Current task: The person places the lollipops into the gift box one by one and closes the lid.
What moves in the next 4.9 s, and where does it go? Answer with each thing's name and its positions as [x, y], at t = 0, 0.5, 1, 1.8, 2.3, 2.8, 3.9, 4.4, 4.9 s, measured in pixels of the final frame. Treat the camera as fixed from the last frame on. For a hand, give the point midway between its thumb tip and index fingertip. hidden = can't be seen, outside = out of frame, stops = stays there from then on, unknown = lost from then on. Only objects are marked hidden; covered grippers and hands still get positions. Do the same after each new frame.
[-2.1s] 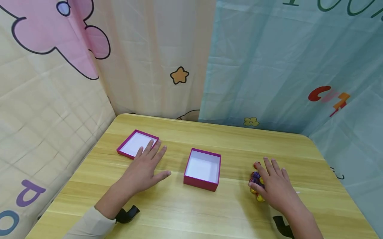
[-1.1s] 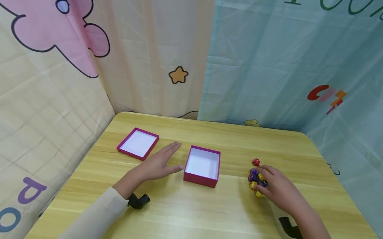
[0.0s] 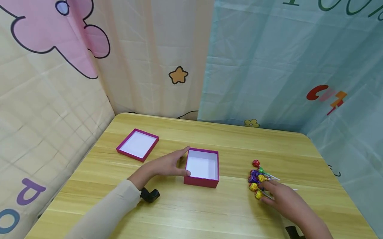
pink open gift box: [202, 167] [202, 172] [202, 175] [203, 175] [203, 175] [203, 175] hidden [203, 176] [203, 177]
yellow lollipop: [259, 195] [259, 195] [258, 196] [248, 187] [237, 180] [235, 169] [217, 164] [200, 169] [193, 177]
left hand: [189, 160] [188, 166] [188, 169] [189, 170] unknown
right hand: [258, 197] [257, 199] [257, 199] [246, 190] [237, 182] [236, 171] [218, 165] [201, 170] [193, 178]

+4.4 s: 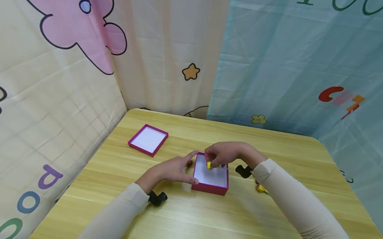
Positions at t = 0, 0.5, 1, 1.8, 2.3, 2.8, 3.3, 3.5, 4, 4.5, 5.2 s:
yellow lollipop: [209, 165] [201, 173] [197, 180] [197, 180] hidden hidden hidden hidden hidden hidden hidden
right hand: [209, 167] [201, 175] [199, 179] [197, 182] [196, 183] [211, 166] [230, 161] [235, 165] [248, 175] [256, 185] [257, 190]

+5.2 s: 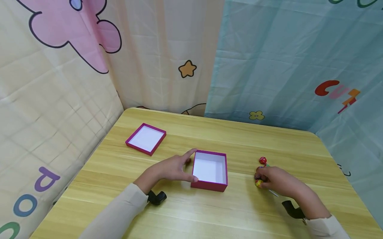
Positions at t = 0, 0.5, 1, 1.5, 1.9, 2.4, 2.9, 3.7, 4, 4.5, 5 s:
yellow lollipop: [259, 183] [259, 183] [259, 183] [257, 184] [252, 179] [246, 170] [237, 162] [221, 158] [216, 158] [207, 163] [203, 172]
right hand: [257, 185] [258, 185] [257, 186] [256, 186] [251, 181] [244, 172] [235, 165] [220, 161] [215, 160] [206, 166] [202, 175]

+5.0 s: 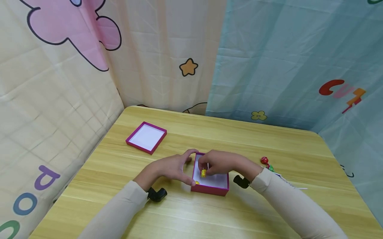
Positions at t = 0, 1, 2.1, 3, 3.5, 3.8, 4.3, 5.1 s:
yellow lollipop: [203, 173] [202, 183] stops
right hand: [203, 175] [202, 182] [202, 182] [224, 160] [242, 160] [250, 162] [259, 170] [258, 176]

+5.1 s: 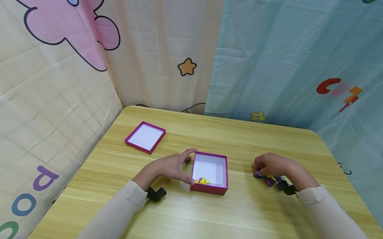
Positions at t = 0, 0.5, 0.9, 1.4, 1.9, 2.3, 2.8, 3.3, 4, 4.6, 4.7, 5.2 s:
purple lollipop: [257, 174] [257, 174] [253, 173] [247, 167] [239, 162] [229, 159] [215, 159] [204, 161] [200, 169] [197, 174] stops
right hand: [256, 175] [256, 176] [254, 174] [249, 169] [240, 164] [229, 162] [214, 162] [203, 164] [198, 171] [196, 174] stops

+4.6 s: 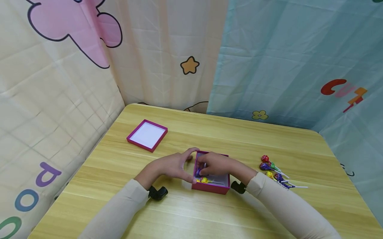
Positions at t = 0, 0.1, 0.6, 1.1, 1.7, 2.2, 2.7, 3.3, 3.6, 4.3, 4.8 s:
purple lollipop: [264, 167] [264, 167] [264, 167] [264, 167] [264, 167] [264, 167] [264, 167] [264, 167] [263, 166] [263, 166] [257, 163]
right hand: [197, 174] [197, 174] [198, 173] [198, 174] [207, 162] [232, 156] [248, 158] [258, 163] [261, 166] [260, 167] [255, 164]

